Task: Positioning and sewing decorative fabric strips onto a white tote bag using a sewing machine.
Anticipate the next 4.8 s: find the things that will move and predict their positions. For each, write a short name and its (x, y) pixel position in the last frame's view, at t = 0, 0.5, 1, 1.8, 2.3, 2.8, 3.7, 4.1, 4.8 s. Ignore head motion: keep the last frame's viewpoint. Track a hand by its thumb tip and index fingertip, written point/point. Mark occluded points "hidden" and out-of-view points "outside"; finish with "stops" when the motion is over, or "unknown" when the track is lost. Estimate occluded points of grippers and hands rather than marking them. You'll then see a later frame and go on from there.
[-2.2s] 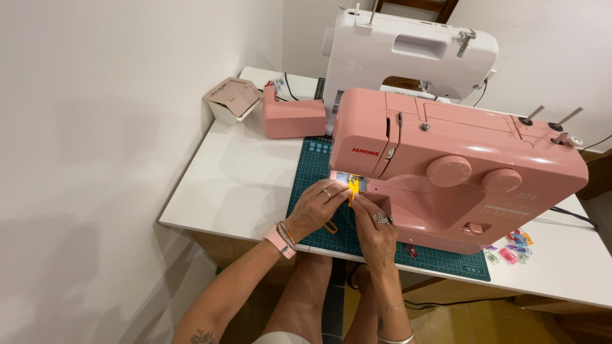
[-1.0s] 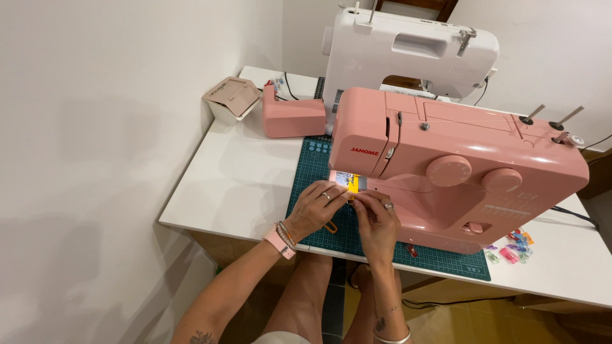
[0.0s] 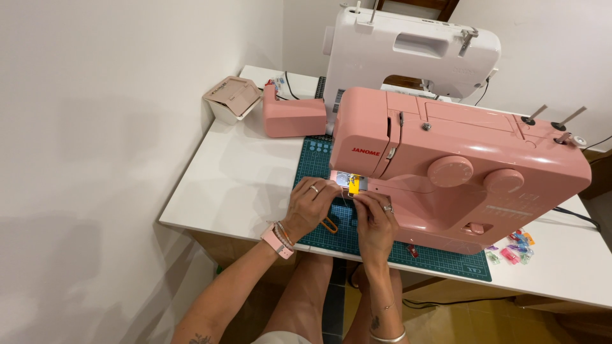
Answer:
orange fabric strip: (354, 185) (354, 184) (354, 183) (354, 181) (354, 180) (354, 180) (354, 178) (353, 176) (308, 150)
left hand: (341, 189)/(342, 189) (347, 195)/(351, 193) (346, 194)/(351, 189) (353, 196)/(351, 187) (354, 197)/(352, 186) (354, 198)/(349, 189) (351, 163)/(343, 170) (349, 164)/(350, 156) (300, 143)/(297, 141)
right hand: (358, 199)/(356, 194) (359, 194)/(358, 191) (402, 215)/(402, 210) (471, 237)/(478, 224) (472, 239)/(473, 226) (585, 224)/(591, 204) (592, 139)/(566, 164) (392, 179)/(389, 185) (333, 220)/(335, 217)

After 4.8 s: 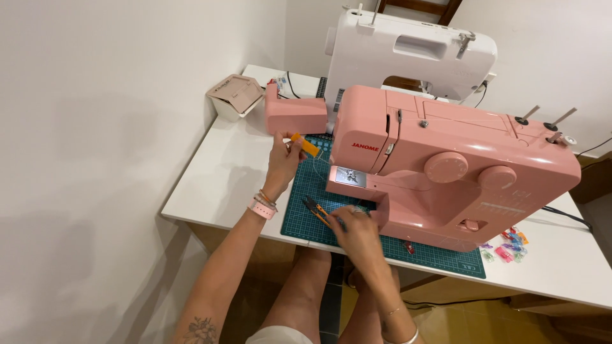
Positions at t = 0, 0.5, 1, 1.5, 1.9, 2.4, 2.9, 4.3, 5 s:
orange fabric strip: (307, 146) (298, 166) (302, 178) (304, 179) (310, 183) (310, 184) (311, 184) (302, 185) (303, 184)
orange-handled thread snips: (318, 212) (318, 211) (317, 188) (318, 184) (318, 178) stops
left hand: (300, 140)/(297, 137) (311, 166)/(308, 161) (308, 170)/(305, 167) (309, 169)/(306, 167) (309, 172)/(308, 170) stops
right hand: (330, 215)/(332, 212) (331, 219)/(327, 205) (319, 196)/(325, 191) (317, 191)/(324, 185) (319, 188)/(326, 183) (319, 188)/(326, 182) (321, 188)/(328, 180) stops

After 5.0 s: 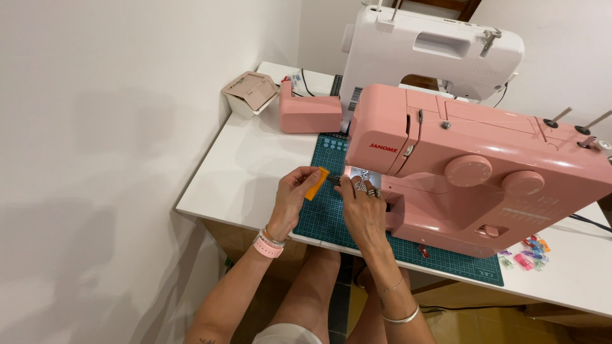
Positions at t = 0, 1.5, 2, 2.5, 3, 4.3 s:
orange fabric strip: (317, 183) (318, 171) (321, 170) (324, 171) (323, 171) (320, 182)
orange-handled thread snips: (338, 181) (341, 195) (340, 193) (335, 193) (334, 192) (353, 197)
left hand: (321, 172)/(322, 171) (318, 158)/(317, 156) (320, 157)/(320, 156) (322, 159)/(321, 158) (320, 159)/(319, 157) (315, 181)/(320, 180)
right hand: (334, 185)/(345, 180) (341, 199)/(347, 189) (339, 198)/(344, 187) (333, 197)/(341, 188) (334, 195)/(338, 188) (340, 195)/(345, 182)

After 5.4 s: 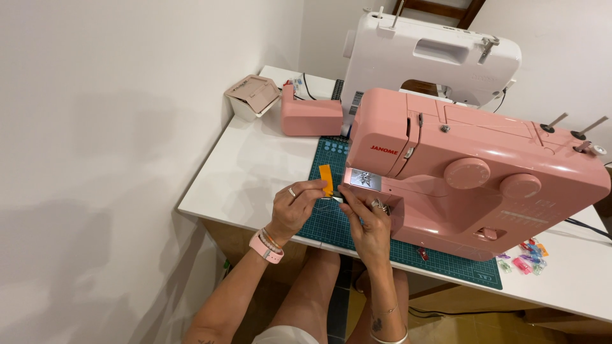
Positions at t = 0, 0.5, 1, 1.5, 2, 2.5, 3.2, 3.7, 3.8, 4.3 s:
orange-handled thread snips: (338, 199) (340, 197) (338, 195) (337, 195) (338, 194) (350, 196) (338, 179) stops
left hand: (322, 184)/(325, 189) (323, 182)/(323, 188) (325, 184)/(328, 189) (325, 183)/(327, 188) (325, 182)/(325, 190) (321, 184)/(325, 175) (326, 176)/(335, 172) (331, 182)/(339, 176) stops
right hand: (342, 203)/(339, 188) (342, 200)/(338, 187) (340, 201)/(336, 188) (341, 199)/(337, 187) (342, 199)/(339, 187) (334, 190)/(333, 188) (339, 188)/(345, 172) (340, 190)/(340, 175) stops

